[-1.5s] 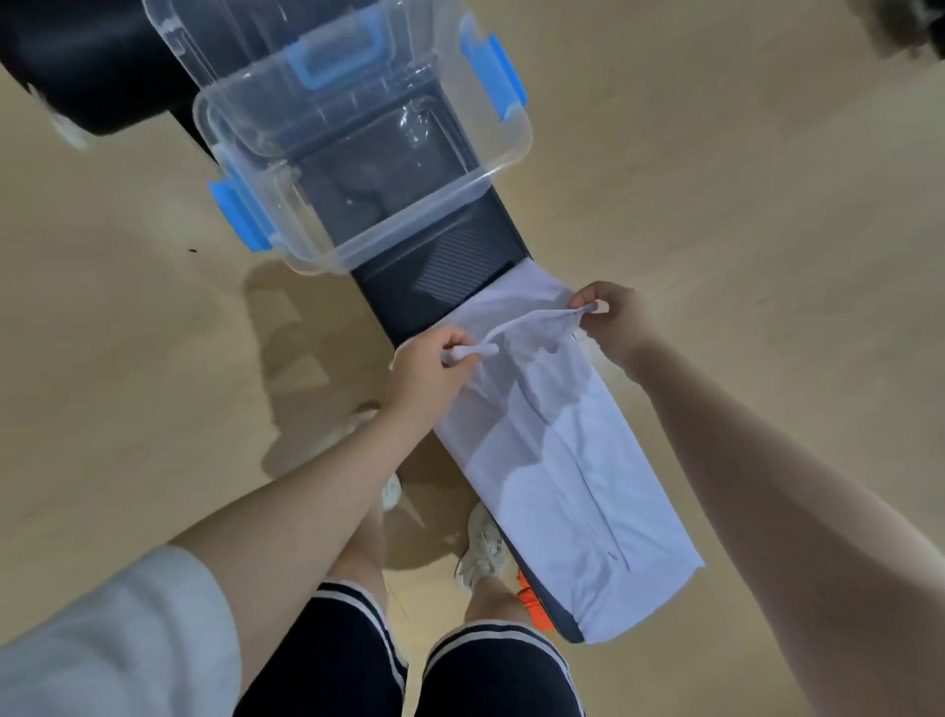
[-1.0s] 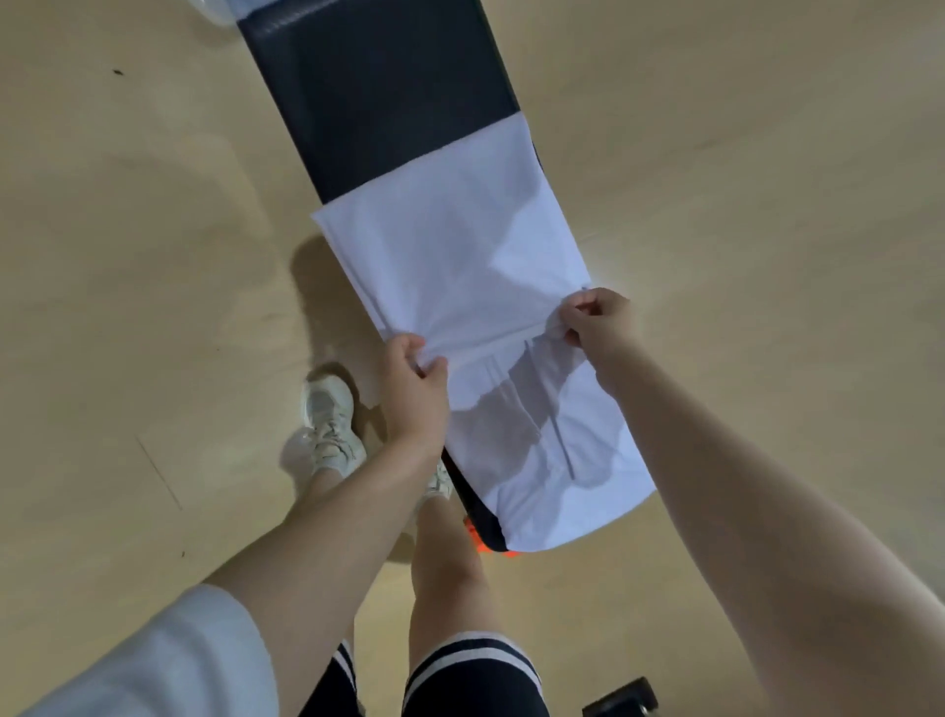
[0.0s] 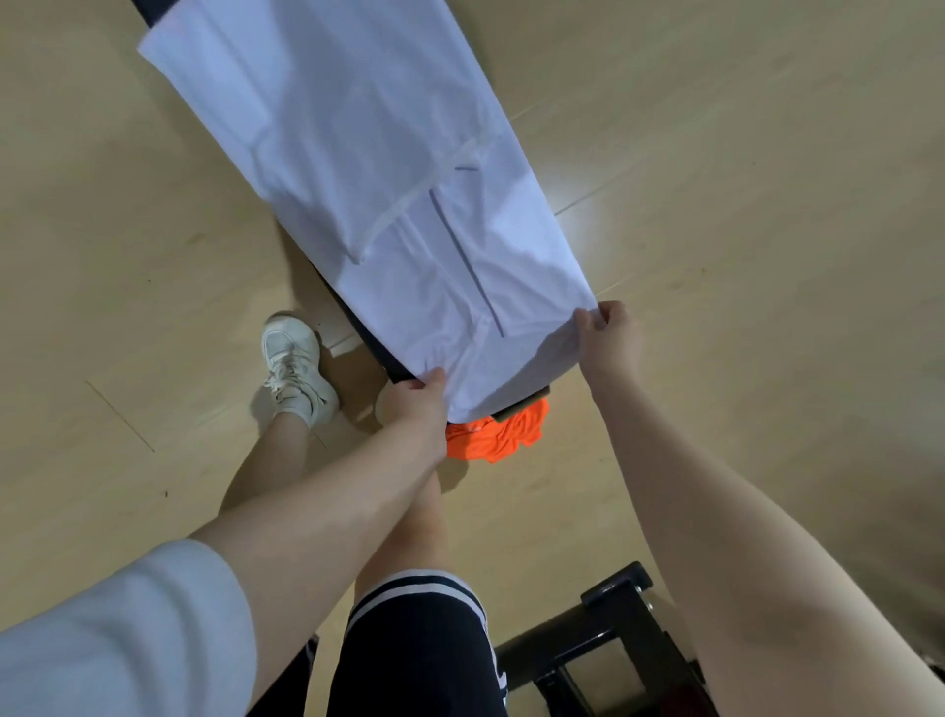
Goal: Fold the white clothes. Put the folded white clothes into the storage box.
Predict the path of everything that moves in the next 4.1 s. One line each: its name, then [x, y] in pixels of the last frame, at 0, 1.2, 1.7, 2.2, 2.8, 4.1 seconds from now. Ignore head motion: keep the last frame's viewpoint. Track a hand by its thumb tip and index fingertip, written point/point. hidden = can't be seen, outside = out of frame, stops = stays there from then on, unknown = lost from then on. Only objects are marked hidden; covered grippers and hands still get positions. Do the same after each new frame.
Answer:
white garment: [391, 192] [334, 90] [308, 52] [315, 72] [323, 75] [327, 126]
left hand: [436, 367]/[438, 383] [200, 53]/[222, 97] [158, 55]/[161, 27] [166, 29]/[166, 24] [327, 205]/[231, 88] [260, 201]/[244, 190]
right hand: [582, 311]/[585, 314] outside outside outside [424, 68]/[464, 13] [475, 145]/[477, 133]

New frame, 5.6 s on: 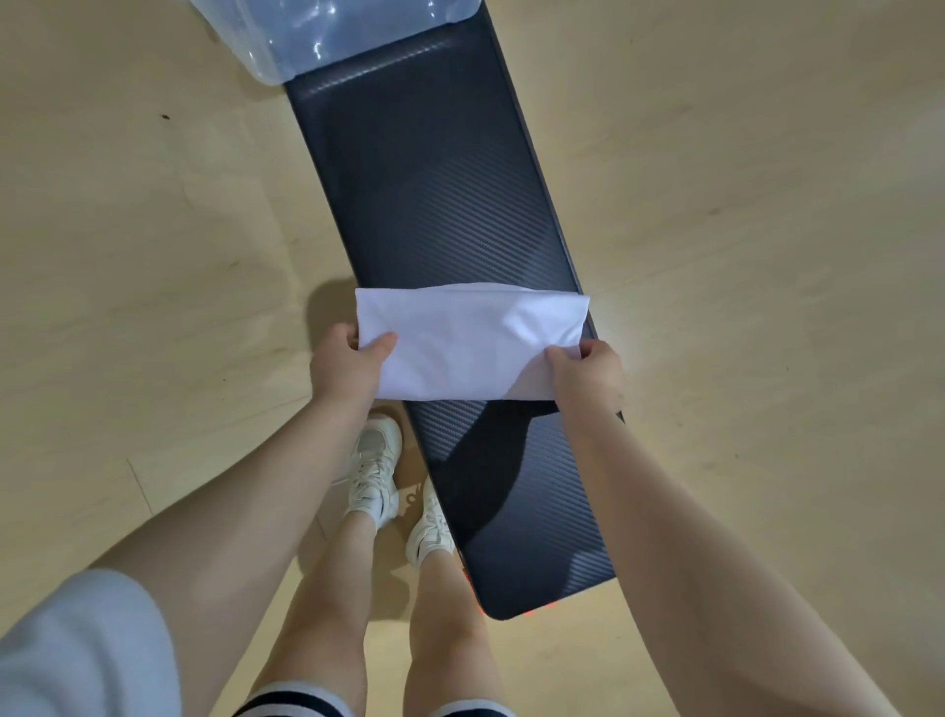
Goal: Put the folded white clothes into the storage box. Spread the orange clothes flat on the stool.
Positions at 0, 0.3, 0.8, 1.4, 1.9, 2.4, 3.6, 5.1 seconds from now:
white garment: [470, 343] [461, 325] outside outside outside outside hidden hidden
orange tank top: [539, 608] [539, 608] [539, 608] [539, 608] [539, 608] [539, 608] [539, 608] outside
left hand: [390, 328]/[371, 332] [370, 306]/[350, 300] outside outside outside outside outside outside
right hand: [557, 349]/[562, 353] [564, 328]/[571, 344] outside outside outside outside outside outside

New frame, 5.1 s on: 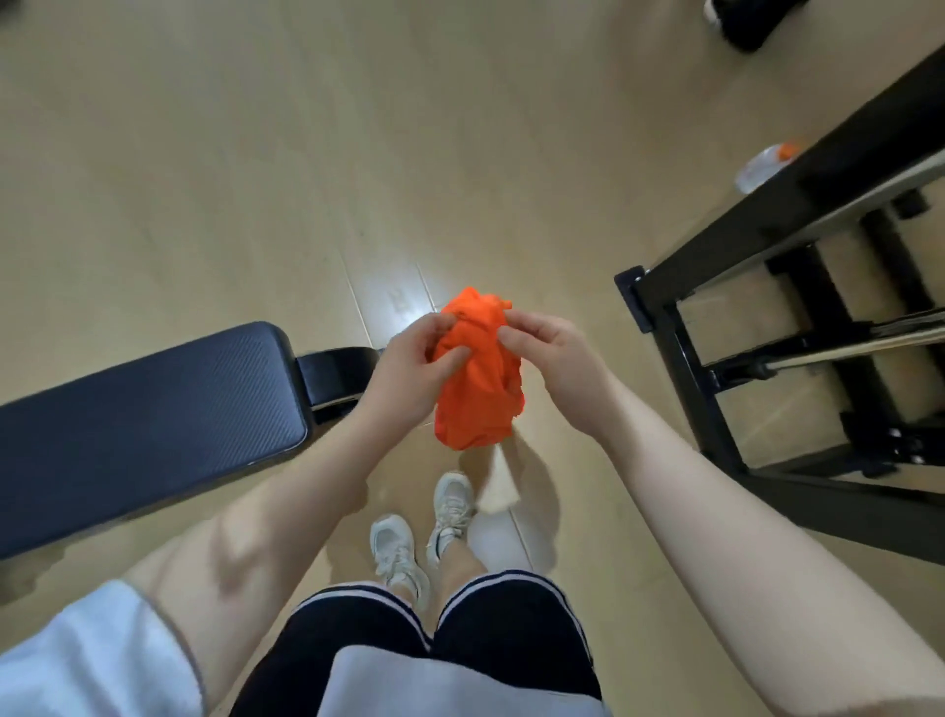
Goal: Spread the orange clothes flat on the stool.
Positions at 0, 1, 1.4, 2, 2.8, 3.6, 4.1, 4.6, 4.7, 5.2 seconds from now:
orange tank top: [478, 373] [399, 425] [378, 517] [402, 551] [540, 649] [534, 713] outside [348, 575] [337, 563] [335, 545]
left hand: [473, 350]/[474, 335] [356, 490]/[358, 479] [332, 533]/[316, 555] [451, 567]/[399, 621] [489, 602]/[498, 570] outside outside [130, 626]/[129, 680] [56, 559]/[33, 610] [282, 436]/[304, 407]
right hand: [495, 334]/[474, 325] [390, 379]/[364, 400] [472, 454]/[501, 421] [461, 562]/[457, 576] outside [639, 709]/[624, 689] [538, 683]/[557, 684] [416, 634]/[400, 574] [435, 655]/[420, 591] [468, 650]/[462, 640]

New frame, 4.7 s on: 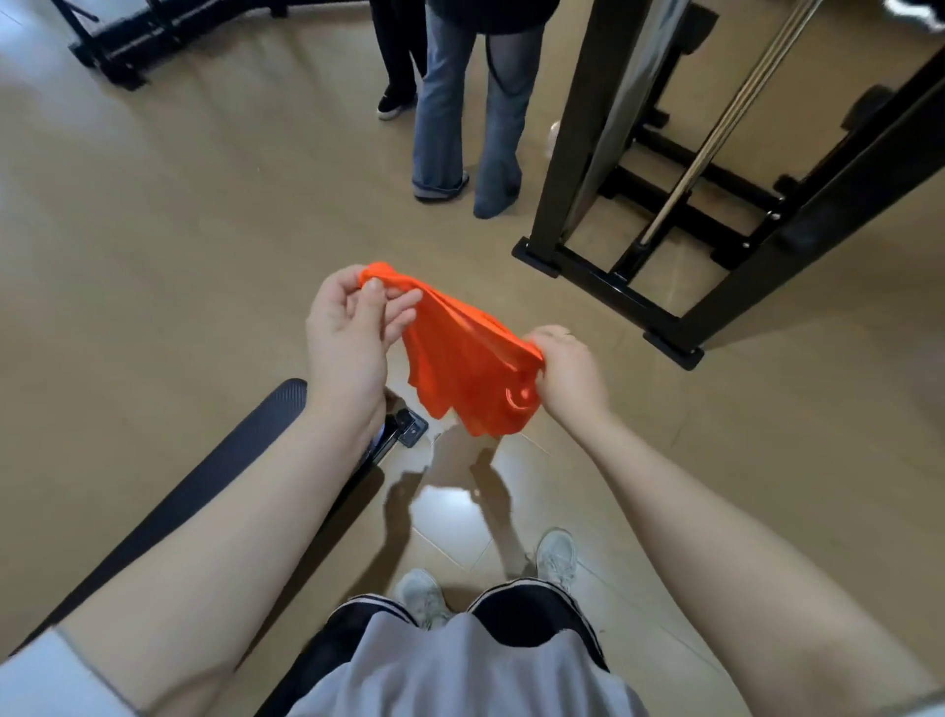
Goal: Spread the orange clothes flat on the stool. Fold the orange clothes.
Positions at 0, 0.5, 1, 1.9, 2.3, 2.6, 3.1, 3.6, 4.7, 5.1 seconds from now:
orange tank top: [465, 359] [452, 415] [470, 308] [336, 406] [214, 502] [198, 544] [220, 538] stops
left hand: [372, 279]/[386, 270] [402, 289]/[403, 274] [396, 186]/[392, 183] [177, 391]/[182, 396] outside outside [78, 575]/[84, 561] [224, 447]/[222, 452] [161, 680]/[127, 691] [163, 714]/[152, 715]
right hand: [546, 368]/[517, 352] [566, 401]/[558, 390] [562, 252]/[561, 261] [345, 451]/[342, 442] [130, 660]/[119, 654] outside [193, 515]/[174, 521] [272, 389]/[281, 390] [222, 617]/[208, 587] [227, 629]/[207, 617]

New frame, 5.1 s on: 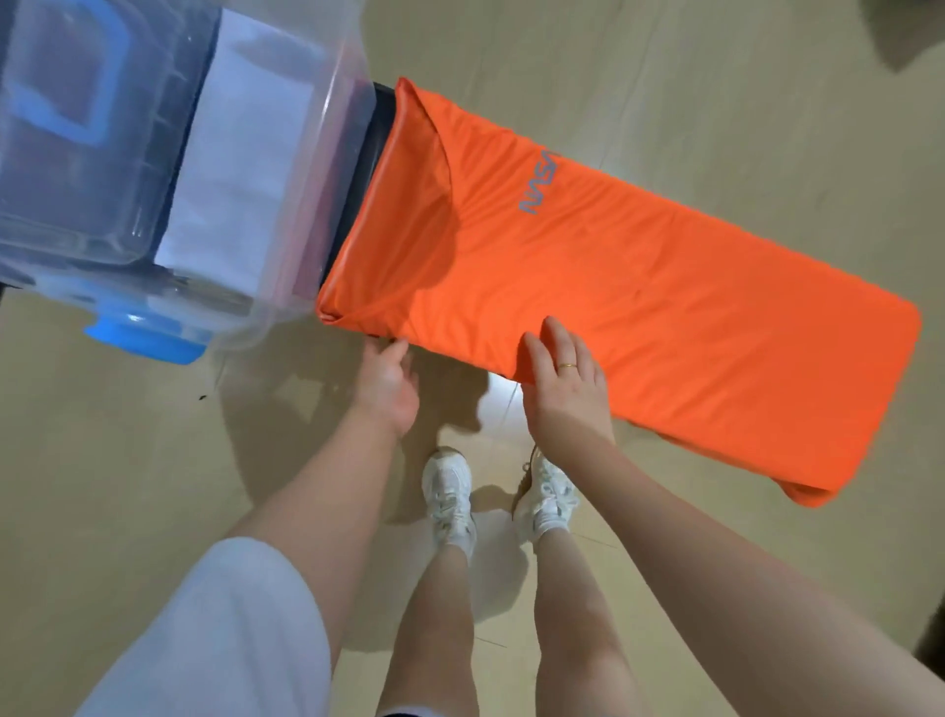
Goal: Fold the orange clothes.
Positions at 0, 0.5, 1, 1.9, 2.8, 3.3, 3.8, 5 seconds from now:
orange tank top: [605, 303] [601, 299] [595, 294] [620, 352] [687, 344] [664, 320] [682, 322] [670, 320]
left hand: [409, 344]/[397, 320] [399, 352]/[404, 342] [470, 415]/[467, 409] [596, 430]/[610, 421] [624, 370]/[629, 379] [654, 395]/[647, 368] [764, 445]/[766, 392] [733, 411]/[735, 370]
right hand: [534, 393]/[532, 350] [527, 417]/[518, 368] [619, 469]/[615, 445] [723, 484]/[719, 478] [862, 492]/[868, 498] [832, 452]/[840, 445] [918, 446]/[919, 448] [889, 408]/[877, 411]

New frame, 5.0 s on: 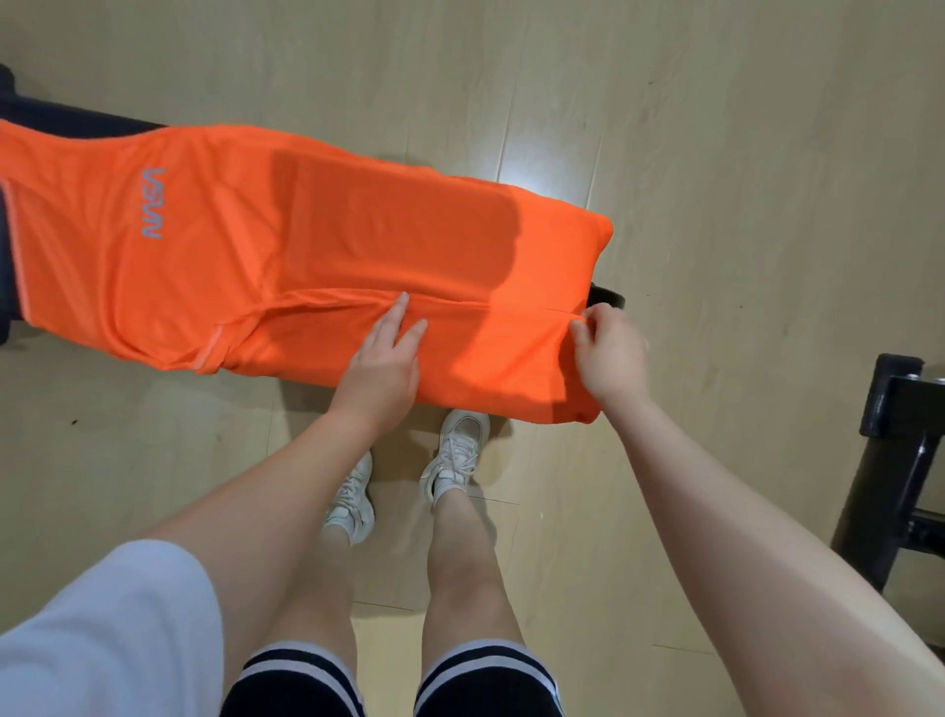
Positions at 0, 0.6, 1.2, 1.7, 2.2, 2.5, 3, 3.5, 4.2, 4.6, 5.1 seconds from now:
orange tank top: [310, 273] [294, 277] [250, 260] [234, 254] [281, 263] [282, 261] [304, 274] [304, 274] [331, 289] [328, 266] [290, 256]
left hand: [410, 352]/[419, 311] [138, 385]/[155, 373] [127, 340]/[172, 344] [34, 294]/[41, 271] [33, 318]/[60, 322] outside/[33, 296] [256, 312]/[277, 296] [296, 300]/[292, 273] [381, 166]/[370, 186] [330, 107]/[315, 109] [255, 179]/[260, 190]
right hand: [579, 322]/[583, 328] [229, 337]/[247, 360] [265, 317]/[264, 319] [224, 281]/[248, 278] [263, 297]/[285, 285] [277, 300]/[284, 291] [347, 301]/[350, 281] [466, 301]/[485, 290] [472, 195]/[471, 203] [508, 161]/[507, 161] [555, 211]/[551, 213]

